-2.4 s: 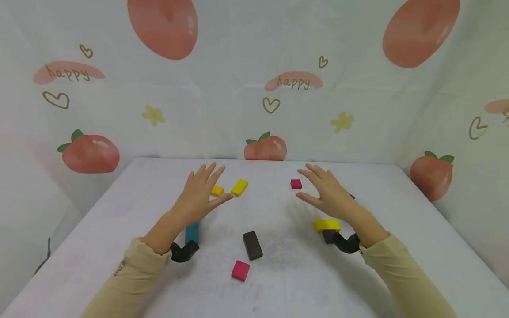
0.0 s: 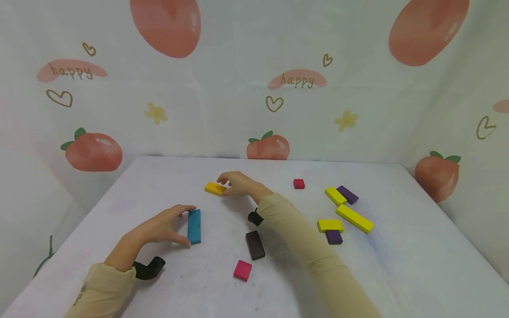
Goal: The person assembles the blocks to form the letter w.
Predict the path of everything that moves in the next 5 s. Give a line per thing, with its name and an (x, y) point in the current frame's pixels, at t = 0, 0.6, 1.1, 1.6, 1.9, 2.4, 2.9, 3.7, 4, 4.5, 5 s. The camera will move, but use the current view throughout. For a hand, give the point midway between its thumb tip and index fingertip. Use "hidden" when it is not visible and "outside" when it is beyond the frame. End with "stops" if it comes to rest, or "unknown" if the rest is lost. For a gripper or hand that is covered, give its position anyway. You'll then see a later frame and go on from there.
long blue block: (194, 226) (194, 226) (200, 224) (219, 219) (223, 220) stops
left hand: (190, 227) (191, 227) (198, 225) (216, 222) (219, 224) stops

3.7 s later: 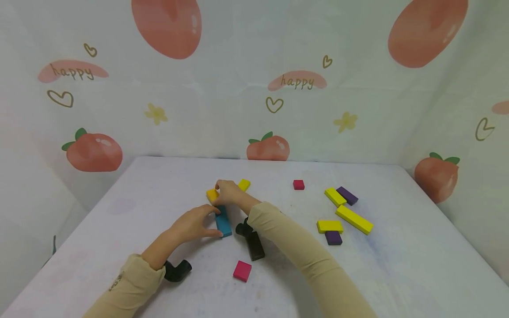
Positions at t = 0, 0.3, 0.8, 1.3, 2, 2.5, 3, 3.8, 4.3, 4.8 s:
pink square block: (243, 271) (243, 271) (243, 271) (243, 271) (243, 271) (243, 271) (243, 271) (242, 271) (240, 273) (240, 257)
left hand: (216, 226) (217, 226) (217, 226) (217, 227) (218, 227) (217, 213) stops
right hand: (210, 198) (210, 193) (208, 195) (210, 196) (217, 193) (233, 221) (234, 255) (233, 275) (232, 276) (234, 259)

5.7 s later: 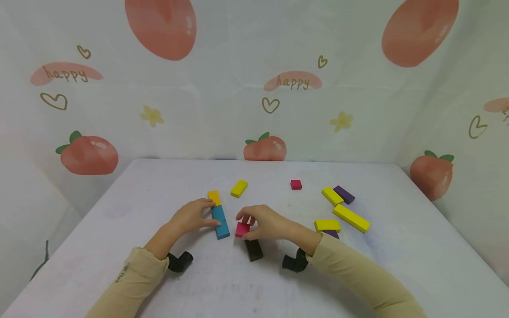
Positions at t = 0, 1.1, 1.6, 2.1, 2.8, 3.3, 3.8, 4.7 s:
pink square block: (243, 230) (235, 238) stops
right hand: (237, 232) (229, 239) (228, 241) (227, 241) (228, 239) (243, 238) (250, 246) (252, 245)

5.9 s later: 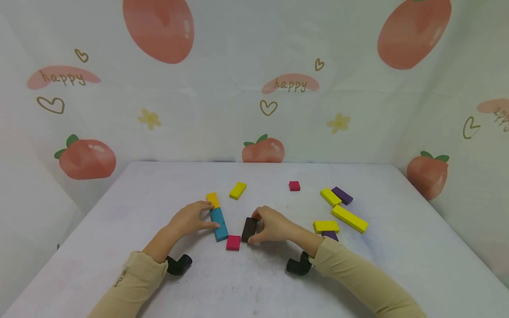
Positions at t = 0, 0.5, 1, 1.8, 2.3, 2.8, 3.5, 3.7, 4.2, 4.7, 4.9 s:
right hand: (248, 232) (247, 232) (247, 232) (247, 231) (248, 229) (250, 209) (245, 193) (241, 191) (236, 190) stops

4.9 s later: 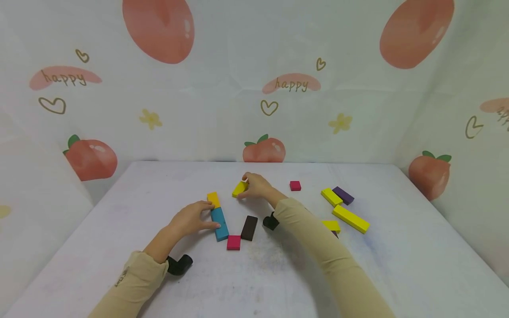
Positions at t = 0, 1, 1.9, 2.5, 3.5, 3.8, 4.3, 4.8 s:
yellow rectangular block: (240, 188) (254, 193) (260, 204) stops
right hand: (237, 189) (254, 193) (259, 203) stops

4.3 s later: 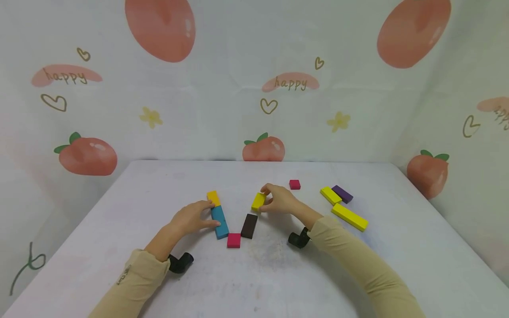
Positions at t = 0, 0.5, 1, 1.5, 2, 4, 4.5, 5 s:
right hand: (257, 202) (257, 203) (255, 204) (255, 206) (254, 207) (268, 194) (289, 183) (292, 184)

